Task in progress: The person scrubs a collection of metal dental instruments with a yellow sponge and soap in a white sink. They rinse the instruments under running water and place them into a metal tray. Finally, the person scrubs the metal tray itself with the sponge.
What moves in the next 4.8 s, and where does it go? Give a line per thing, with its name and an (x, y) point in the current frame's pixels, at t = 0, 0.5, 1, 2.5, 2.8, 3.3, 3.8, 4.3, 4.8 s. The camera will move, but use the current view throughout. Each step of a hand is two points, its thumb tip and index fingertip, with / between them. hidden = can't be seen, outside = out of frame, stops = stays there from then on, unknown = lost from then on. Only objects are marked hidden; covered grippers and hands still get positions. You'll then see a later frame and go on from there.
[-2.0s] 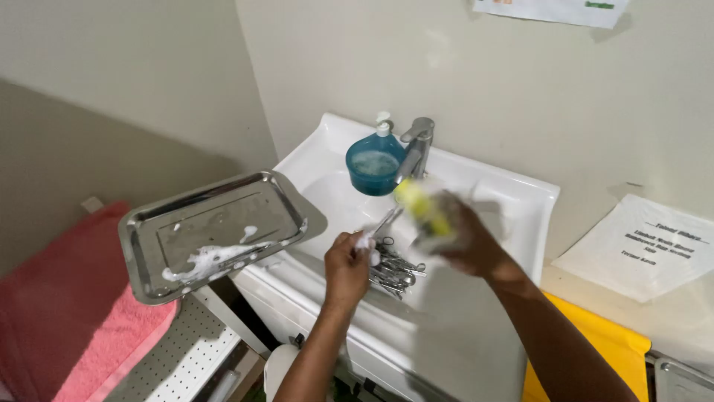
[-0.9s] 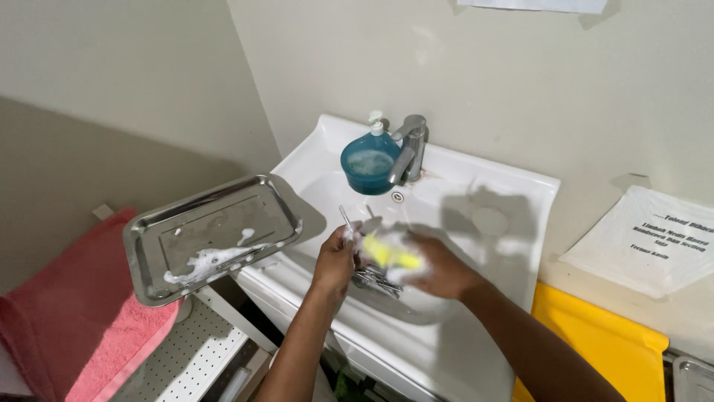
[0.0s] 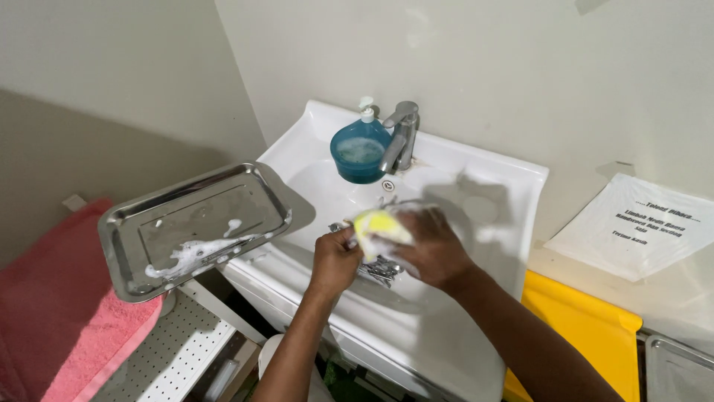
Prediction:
yellow and green sponge: (380, 229) (378, 229) (399, 228) (383, 205) (371, 212) (347, 228) (257, 216) (239, 225) (246, 218)
left hand: (368, 246)/(373, 232) (361, 243)/(370, 231) (364, 238)/(370, 226) (337, 237)/(340, 229) (271, 227)/(273, 219) (219, 259)/(208, 248) (216, 264)/(200, 248) (223, 261)/(203, 248) (201, 250)/(203, 246)
right hand: (388, 254)/(369, 240) (387, 253)/(370, 238) (414, 215)/(392, 215) (385, 229)/(375, 197) (377, 233)/(367, 200) (353, 234)/(346, 210) (261, 200)/(251, 207) (241, 220)/(236, 223) (248, 211)/(240, 215)

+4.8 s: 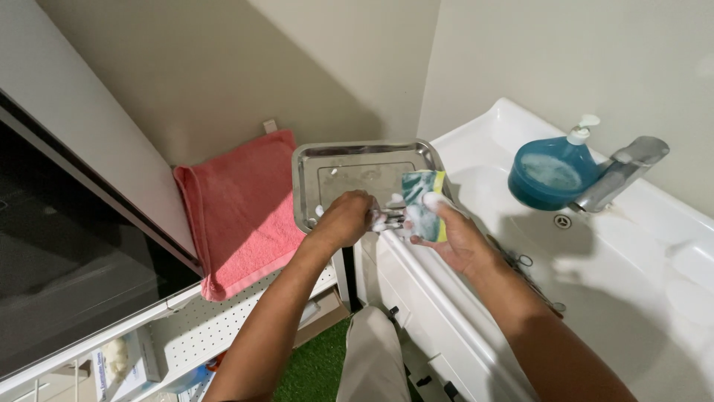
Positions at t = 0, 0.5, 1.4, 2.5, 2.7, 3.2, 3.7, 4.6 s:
yellow and green sponge: (424, 205) (466, 204) (549, 288) (595, 292) (684, 228) (674, 228) (620, 252) (710, 268)
metal dental mirror: (377, 212) (372, 161) (563, 250) (549, 299) (568, 281) (575, 279) (566, 288) (575, 282)
left hand: (369, 216)/(371, 213) (364, 160)/(368, 146) (538, 291)/(551, 277) (546, 317)/(562, 303) (544, 314)/(555, 299) (538, 316)/(557, 300) (547, 316)/(559, 301) (544, 307)/(555, 294)
right hand: (432, 201)/(417, 199) (476, 200)/(458, 195) (565, 334)/(542, 290) (604, 310)/(590, 294) (660, 260)/(680, 237) (675, 268)/(682, 235) (622, 283)/(614, 260) outside

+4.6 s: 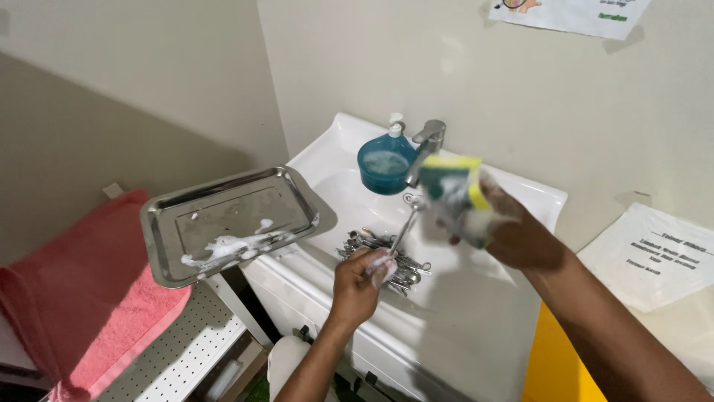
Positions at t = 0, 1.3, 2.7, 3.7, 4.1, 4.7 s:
yellow and green sponge: (454, 194) (415, 316) (470, 245) (427, 287) (430, 282) (444, 258)
metal dental tweezers: hidden hidden hidden (424, 238) (438, 231) (401, 228)
left hand: (386, 266)/(391, 252) (396, 257)/(403, 247) (379, 223)/(378, 224) (418, 226)/(427, 224) (449, 222)/(457, 202) (408, 242)/(417, 242)
right hand: (490, 188)/(456, 179) (426, 355)/(409, 294) (458, 269)/(471, 237) (440, 316)/(428, 259) (440, 313)/(421, 265) (453, 292)/(444, 256)

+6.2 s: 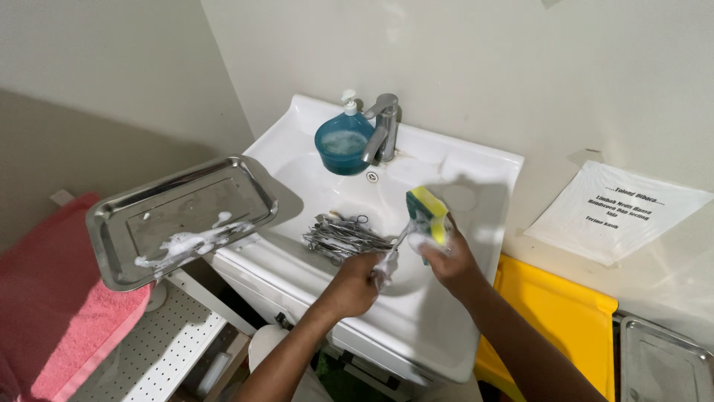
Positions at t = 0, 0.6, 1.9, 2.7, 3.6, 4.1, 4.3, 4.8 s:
yellow and green sponge: (428, 217) (429, 217) (434, 169) (377, 240) (433, 169) (427, 152) (430, 162) (383, 185)
metal dental tweezers: (394, 248) (396, 255) (383, 220) (389, 214) (377, 217) (377, 214) (361, 215) (325, 228)
left hand: (381, 274)/(391, 256) (384, 268)/(390, 267) (368, 258)/(376, 243) (367, 257)/(376, 246) (367, 250)/(369, 251) (350, 252)/(353, 231) (316, 231)/(331, 211) (310, 233)/(313, 235)
right hand: (421, 248)/(422, 228) (425, 250)/(417, 228) (433, 197)/(431, 185) (397, 258)/(378, 248) (444, 187)/(430, 173) (425, 179)/(421, 154) (437, 175)/(438, 147) (385, 205)/(400, 168)

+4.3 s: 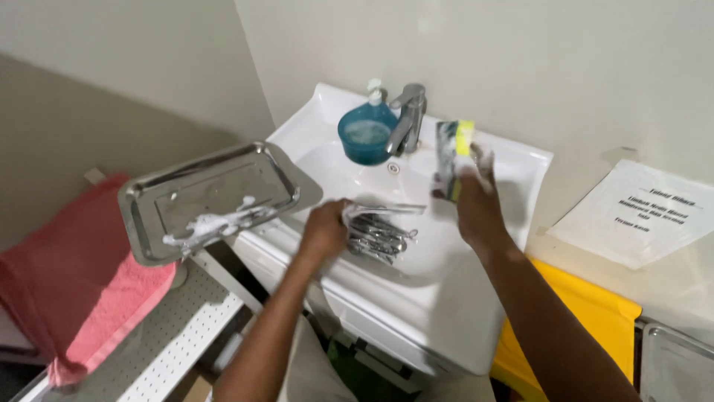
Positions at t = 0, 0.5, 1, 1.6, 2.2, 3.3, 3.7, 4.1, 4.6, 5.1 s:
yellow and green sponge: (455, 156) (406, 179) (385, 196) (379, 203) (298, 208) (272, 211) (276, 211) (279, 206) (300, 190) (377, 198)
metal dental tweezers: (383, 209) (344, 221) hidden hidden hidden hidden hidden hidden hidden hidden
slender metal dental probe: hidden hidden hidden hidden hidden hidden (246, 222) (229, 206) (239, 187) (359, 231)
left hand: (338, 223)/(353, 204) (329, 226)/(332, 228) (321, 211)/(326, 204) (245, 231)/(229, 213) (245, 232)/(238, 219) (241, 229)/(244, 226) (232, 223)/(237, 219) (219, 212)/(228, 199) (239, 185)/(227, 157) (374, 223)/(375, 209)
right hand: (463, 170)/(463, 142) (407, 199)/(424, 163) (392, 218)/(394, 181) (387, 224)/(385, 189) (309, 214)/(302, 199) (278, 226)/(280, 205) (284, 228)/(288, 215) (287, 226)/(288, 201) (307, 210)/(309, 190) (389, 232)/(374, 196)

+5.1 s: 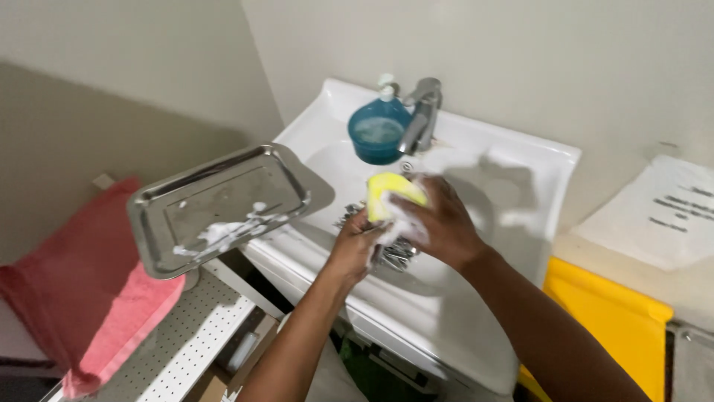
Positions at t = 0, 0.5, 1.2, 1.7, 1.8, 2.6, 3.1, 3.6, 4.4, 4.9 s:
yellow and green sponge: (395, 199) (415, 176) (405, 198) (398, 203) (391, 216) (403, 242) (408, 210) (431, 169) (401, 253) (409, 253)
slender metal dental probe: (375, 232) (377, 219) (386, 224) (389, 230) (393, 225) (407, 217) (398, 235) (407, 223) (409, 221) (403, 223)
left hand: (390, 224)/(392, 209) (380, 225)/(387, 213) (386, 232)/(393, 225) (395, 238)/(401, 224) (391, 239)/(398, 233) (399, 267)/(405, 252) (400, 257)/(403, 244) (401, 260)/(408, 248) (391, 269)/(406, 259) (390, 264)/(400, 250)
right hand: (408, 235)/(392, 197) (434, 205)/(439, 169) (426, 216)/(415, 182) (413, 228)/(398, 192) (407, 245)/(386, 210) (430, 276)/(404, 245) (430, 241)/(408, 212) (442, 206)/(426, 170) (424, 273)/(398, 258) (423, 278)/(409, 254)

